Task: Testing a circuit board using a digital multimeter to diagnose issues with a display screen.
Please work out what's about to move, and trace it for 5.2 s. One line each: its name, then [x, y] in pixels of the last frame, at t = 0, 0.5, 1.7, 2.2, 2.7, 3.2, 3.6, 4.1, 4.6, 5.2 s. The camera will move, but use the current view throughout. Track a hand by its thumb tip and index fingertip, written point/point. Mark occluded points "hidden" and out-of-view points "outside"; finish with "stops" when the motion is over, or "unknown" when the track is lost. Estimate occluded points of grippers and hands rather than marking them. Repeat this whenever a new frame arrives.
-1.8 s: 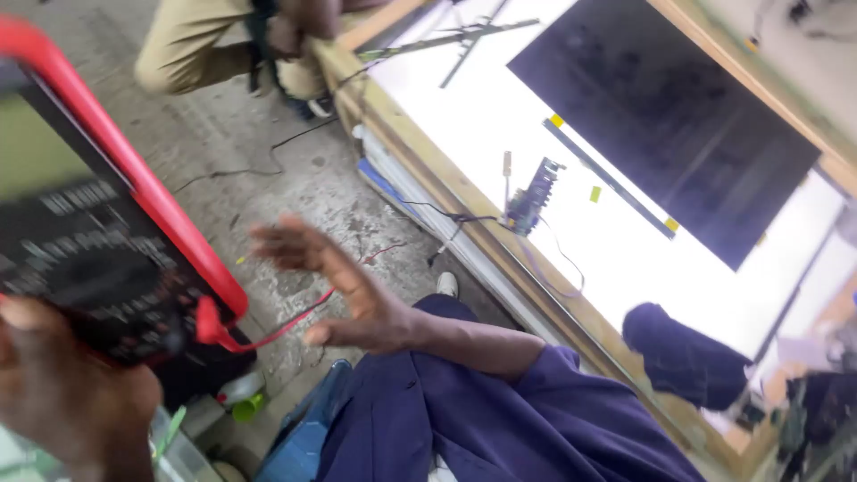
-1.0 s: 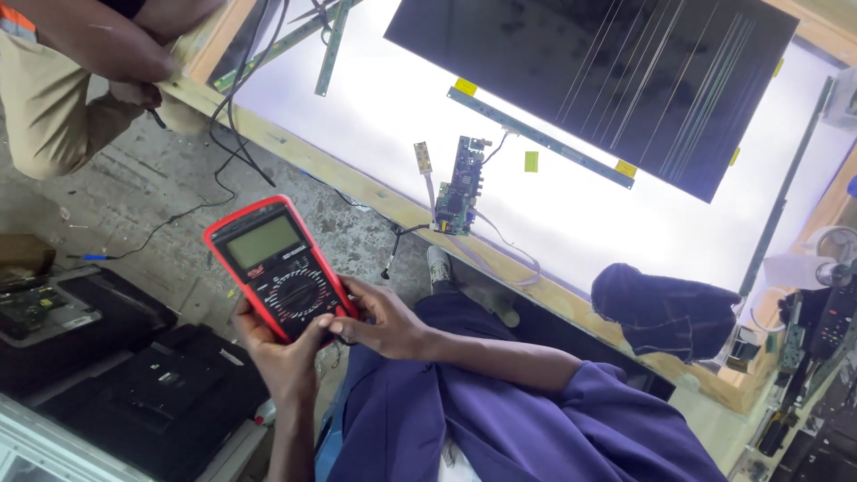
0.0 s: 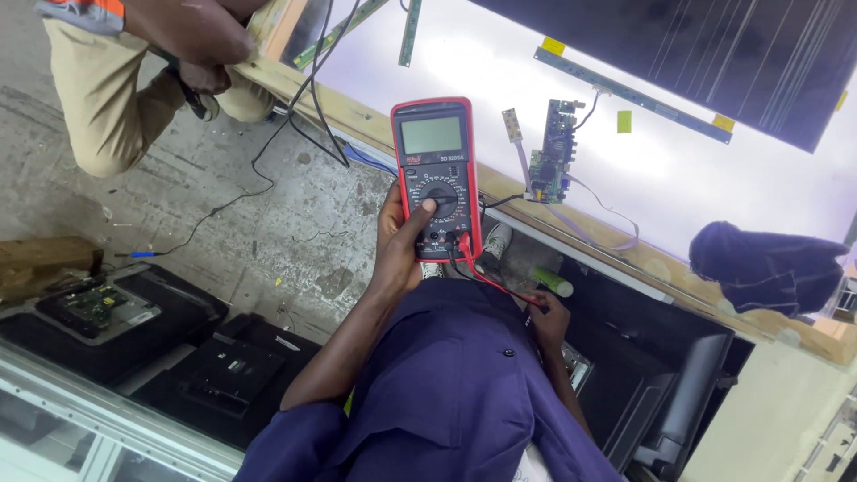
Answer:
red digital multimeter: [437, 181] [390, 156] [412, 105] [421, 97] stops
red-tipped test probe with red lead: hidden [591, 353] [784, 457] outside outside outside outside [795, 112] [724, 95] [718, 109]
grey test probe with black lead: hidden hidden [763, 441] outside outside outside [724, 146] [633, 69] [541, 57] [530, 46]
left hand: [431, 201]/[425, 173] [366, 162]/[384, 155] [397, 89]/[407, 94] [406, 76]/[411, 90] [403, 91]/[396, 99] [704, 155]/[715, 115] [712, 106]/[692, 125] [656, 29]/[625, 57] [555, 39]/[554, 30] [550, 37]/[552, 33]
right hand: [529, 302]/[530, 292] [586, 350]/[581, 341] outside outside outside outside outside [851, 94]/[790, 120] [756, 90]/[729, 85] [727, 104]/[720, 105]

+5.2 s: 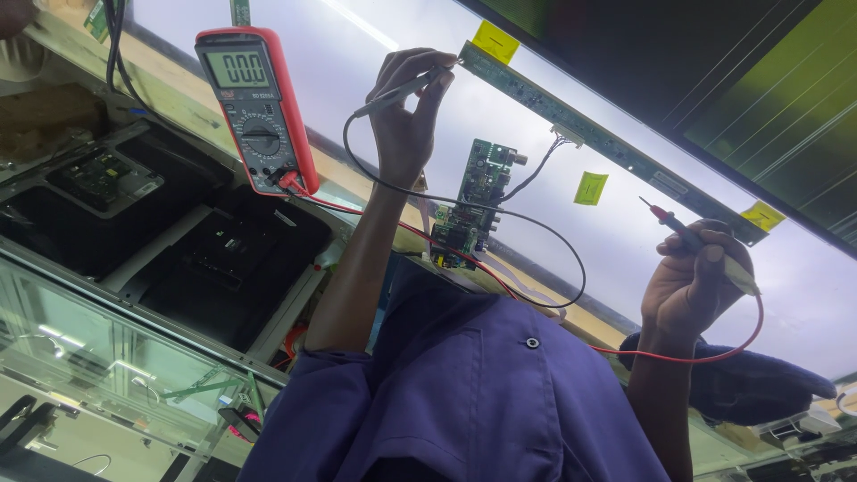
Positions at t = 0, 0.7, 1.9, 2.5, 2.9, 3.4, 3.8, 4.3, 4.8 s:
red-tipped test probe with red lead: [699, 245] [703, 246] [723, 265] [714, 280] [705, 268] [699, 262] stops
grey test probe with black lead: [402, 91] [403, 89] [439, 83] [460, 77] stops
left hand: [445, 71]/[450, 61] [445, 70]/[450, 63] [490, 63]/[475, 61] stops
right hand: [713, 247]/[709, 237] [718, 247]/[713, 237] [724, 235]/[726, 230] [715, 238]/[720, 245] [706, 228]/[705, 236] [695, 225]/[699, 227] [697, 222]/[700, 223] [694, 224]/[697, 228] [694, 225]/[696, 229]

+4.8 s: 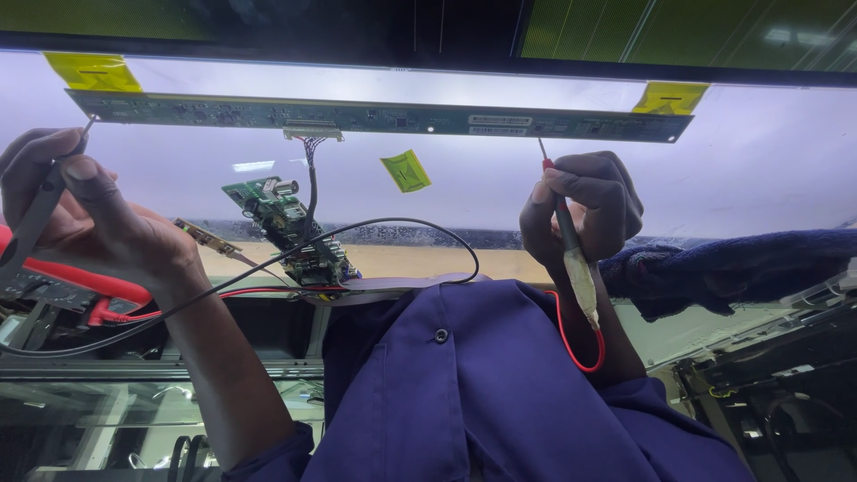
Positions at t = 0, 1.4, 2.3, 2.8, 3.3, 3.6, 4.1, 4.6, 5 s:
red-tipped test probe with red lead: [569, 234] [564, 234] [567, 230] [537, 247] [464, 235] [450, 230] [440, 227] [386, 232] [346, 224]
grey test probe with black lead: [41, 208] [33, 214] [21, 219] [32, 225] [33, 220] [34, 217] [29, 215] [14, 223] [13, 222]
left hand: [76, 159]/[78, 149] [68, 153]/[75, 142] [60, 155]/[74, 142] [65, 154]/[76, 142] [72, 152]/[80, 141] [75, 149]/[85, 143] [69, 149]/[84, 141] [41, 155]/[66, 139] [41, 151]/[57, 136]
right hand: [549, 176]/[553, 182] [544, 174]/[551, 180] [542, 183]/[580, 179] [518, 198]/[544, 189] [438, 175]/[452, 175] [427, 170]/[439, 171] [415, 165]/[428, 167] [363, 169]/[370, 170] [319, 165]/[327, 159]

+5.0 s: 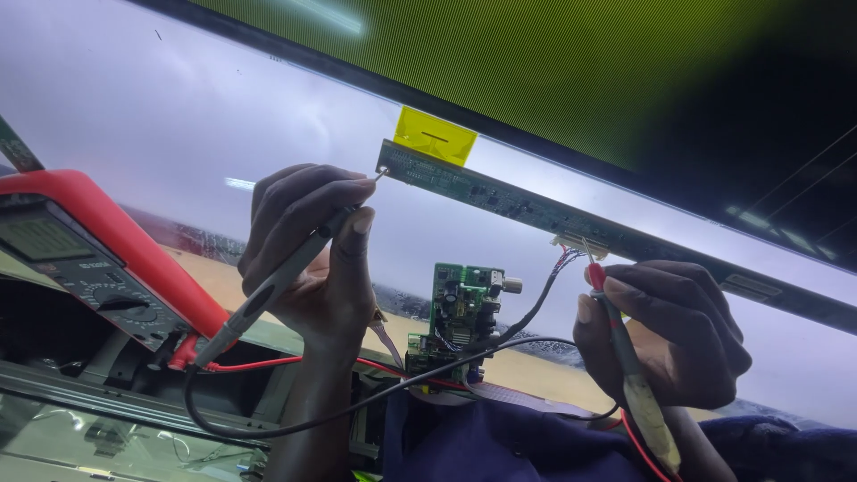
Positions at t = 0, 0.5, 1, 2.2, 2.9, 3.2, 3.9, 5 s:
red-tipped test probe with red lead: [628, 364] [610, 353] [608, 353] [595, 349] [574, 339] [569, 335] [562, 338] [551, 334]
left hand: [361, 207]/[364, 191] [357, 206]/[367, 190] [355, 205]/[364, 191] [352, 205]/[364, 190] [345, 203]/[360, 192] [347, 204]/[359, 192] [342, 202]/[360, 191] [336, 207]/[356, 191]
right hand: [591, 287]/[618, 289] [578, 282]/[591, 283] [577, 280]/[588, 283] [566, 275]/[575, 279] [543, 267]/[554, 269] [538, 262]/[549, 264] [531, 262]/[543, 269] [521, 260]/[529, 267]

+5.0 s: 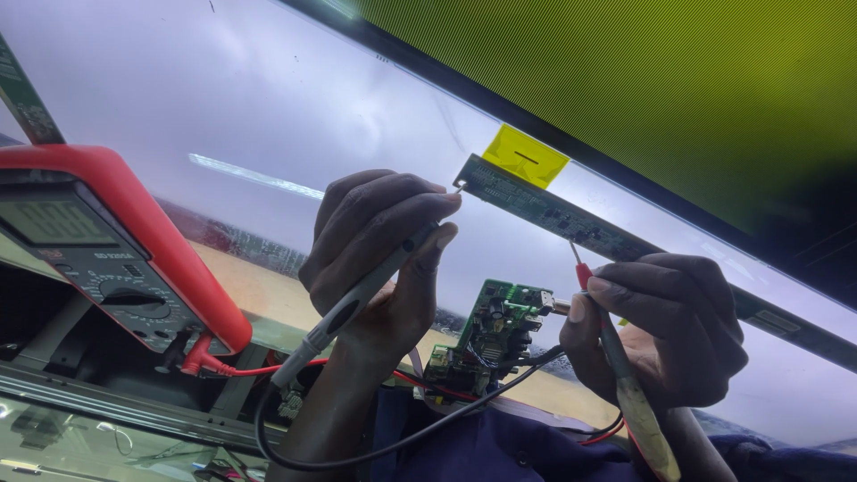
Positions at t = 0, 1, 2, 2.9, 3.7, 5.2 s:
red-tipped test probe with red lead: [620, 364] [600, 353] [601, 343] [621, 369] [609, 379] [687, 448]
grey test probe with black lead: [362, 293] [360, 297] [371, 305] [362, 300] [361, 308] [384, 307]
left hand: [441, 226]/[452, 209] [438, 227]/[454, 211] [437, 243]/[437, 229] [447, 225]/[456, 215] [443, 237]/[452, 222] [464, 237]/[448, 224]
right hand: [589, 287]/[598, 294] [563, 271]/[570, 279] [562, 275]/[581, 272] [602, 275]/[607, 293] [594, 280]/[597, 300] [662, 366]/[674, 373]

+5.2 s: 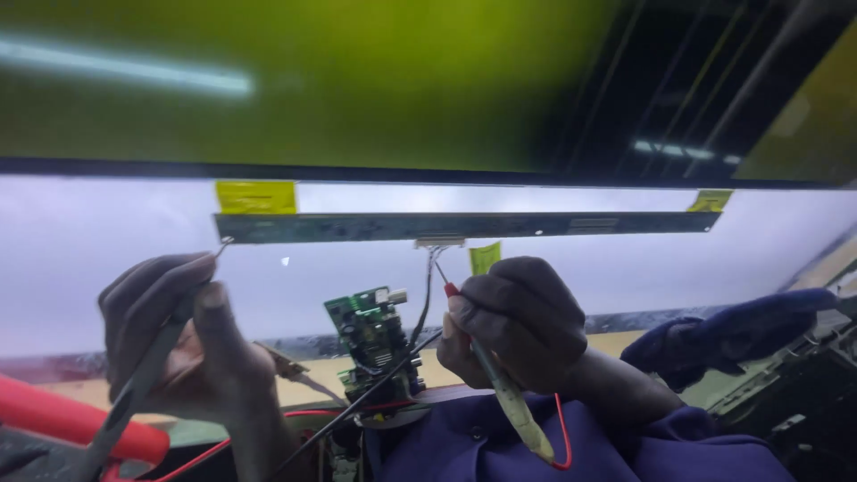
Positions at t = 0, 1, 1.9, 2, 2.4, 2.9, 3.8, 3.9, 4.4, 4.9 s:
red-tipped test probe with red lead: [494, 367] [699, 340] [687, 327] [684, 324] [679, 320] stops
grey test probe with black lead: [147, 368] [178, 367] [203, 353] [205, 352] [200, 353] [204, 354] [206, 348] [208, 348] [220, 343] [226, 340]
left hand: [205, 277]/[210, 269] [229, 287]/[215, 279] [241, 282]/[214, 285] [241, 282]/[214, 286] [238, 285]/[213, 279] [244, 286]/[217, 280] [242, 283]/[216, 278] [244, 283]/[216, 277] [252, 281]/[220, 283] [255, 281]/[226, 284]
right hand: [459, 305]/[462, 307] [662, 282]/[660, 285] [649, 278]/[661, 276] [646, 278]/[657, 275] [643, 275]/[653, 273] stops

